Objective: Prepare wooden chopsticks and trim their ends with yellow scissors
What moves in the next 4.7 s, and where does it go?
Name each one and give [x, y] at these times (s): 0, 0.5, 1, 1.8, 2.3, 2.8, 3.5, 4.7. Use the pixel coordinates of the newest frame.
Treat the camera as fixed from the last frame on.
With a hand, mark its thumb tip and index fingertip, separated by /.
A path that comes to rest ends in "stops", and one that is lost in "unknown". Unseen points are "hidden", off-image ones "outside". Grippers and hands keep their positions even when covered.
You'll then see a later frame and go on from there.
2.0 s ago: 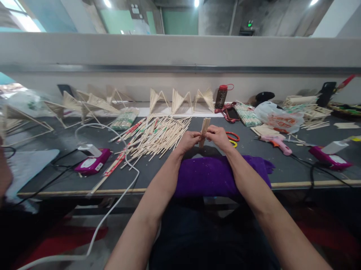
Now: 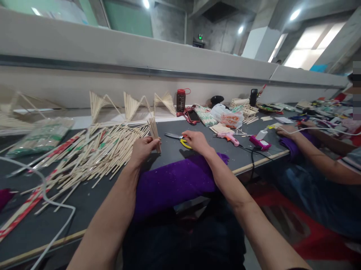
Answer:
small bundle of wooden chopsticks: hidden [161, 130] [168, 128] hidden hidden hidden [156, 163] [156, 163]
single wooden chopstick: hidden hidden hidden hidden hidden [144, 139] [162, 146] [162, 147]
right hand: [186, 138]/[181, 136] [232, 102]/[230, 101] [234, 98]/[233, 101] [154, 148]/[153, 150] [144, 145]/[145, 146] [146, 132]/[147, 133] [163, 140]/[164, 143] [164, 140]/[164, 142]

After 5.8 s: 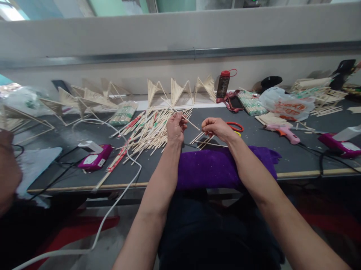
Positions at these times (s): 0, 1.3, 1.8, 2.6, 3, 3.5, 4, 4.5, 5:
single wooden chopstick: [187, 121] [191, 107] [191, 109] [190, 115] stops
left hand: [182, 111]/[182, 115] [200, 122]/[200, 122] [200, 120]/[200, 121] [197, 118]/[196, 119] [198, 120]/[196, 123] [198, 120]/[196, 124] [197, 120]/[194, 125] [199, 124]/[198, 126] [194, 118]/[195, 117]
right hand: [204, 131]/[204, 128] [201, 127]/[201, 126] [203, 129]/[201, 128] [199, 128]/[198, 129] [197, 130]/[199, 135] [198, 129]/[198, 135] [199, 127]/[199, 130] [211, 121]/[209, 124] [205, 123]/[203, 126]

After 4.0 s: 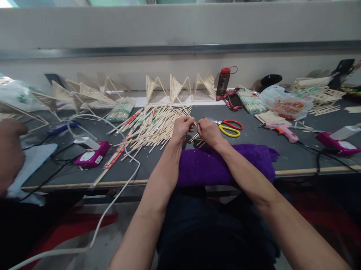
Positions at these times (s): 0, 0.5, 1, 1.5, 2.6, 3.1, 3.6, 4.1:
single wooden chopstick: [188, 114] [190, 113] [188, 114] [191, 116] [190, 112] [192, 114] [206, 118] [211, 122]
left hand: [196, 118]/[194, 123] [198, 121]/[198, 123] [194, 115]/[194, 114] [195, 117]/[196, 113] [199, 121]/[200, 120] [200, 121]/[202, 117] [206, 131]/[207, 133] [208, 135]/[210, 137]
right hand: [198, 124]/[199, 127] [211, 119]/[208, 121] [205, 120]/[203, 123] [202, 124]/[200, 124] [199, 127]/[200, 131] [202, 127]/[203, 129] [215, 114]/[215, 117] [223, 112]/[220, 111]

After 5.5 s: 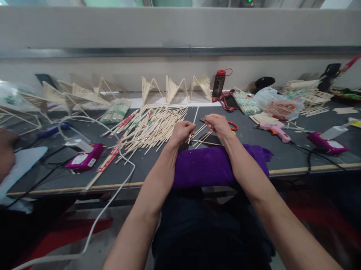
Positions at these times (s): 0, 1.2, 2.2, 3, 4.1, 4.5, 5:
single wooden chopstick: [193, 124] [202, 130] [196, 125] [201, 128] stops
left hand: [197, 127]/[195, 130] [203, 134]/[200, 137] [198, 126]/[198, 128] [203, 130]/[202, 134] [202, 129]/[202, 129] [203, 130]/[199, 132] [203, 132]/[200, 133]
right hand: [205, 119]/[205, 121] [213, 117]/[212, 119] [217, 114]/[215, 114] [213, 117]/[212, 114] [209, 118]/[210, 121] [201, 124]/[201, 125] [202, 125]/[201, 127]

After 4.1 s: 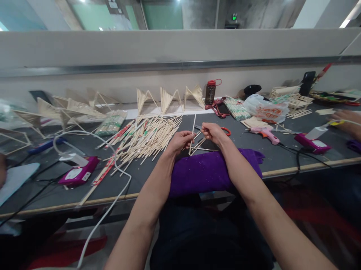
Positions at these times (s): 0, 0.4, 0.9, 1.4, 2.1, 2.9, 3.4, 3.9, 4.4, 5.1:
left hand: [196, 136]/[196, 136] [197, 137]/[194, 139] [198, 139]/[195, 140] [198, 139]/[195, 140] [194, 137]/[193, 128] [195, 137]/[194, 130] [195, 138]/[195, 131] [195, 138]/[195, 131] [196, 136]/[195, 129] [193, 133]/[190, 127]
right hand: [202, 125]/[204, 128] [196, 132]/[195, 132] [197, 133]/[196, 135] [197, 133]/[198, 134] [194, 132]/[193, 133] [192, 134]/[194, 137] [193, 135]/[194, 138] [193, 135]/[193, 137] [192, 133]/[194, 135] [193, 131]/[195, 133]

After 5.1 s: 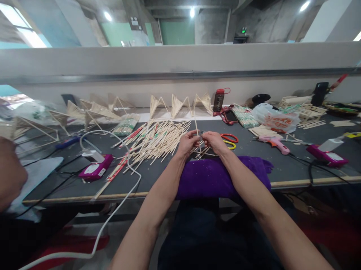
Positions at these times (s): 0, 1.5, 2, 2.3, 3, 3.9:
single wooden chopstick: [199, 138] [196, 135] [194, 137] [195, 136] [196, 136] [190, 132]
left hand: [201, 138]/[199, 132] [201, 139]/[198, 140] [199, 136]/[197, 137] stops
right hand: [202, 136]/[203, 138] [201, 144]/[201, 145] [199, 142]/[199, 143] [200, 140]/[198, 142] [198, 142]/[201, 145] [202, 141]/[202, 140]

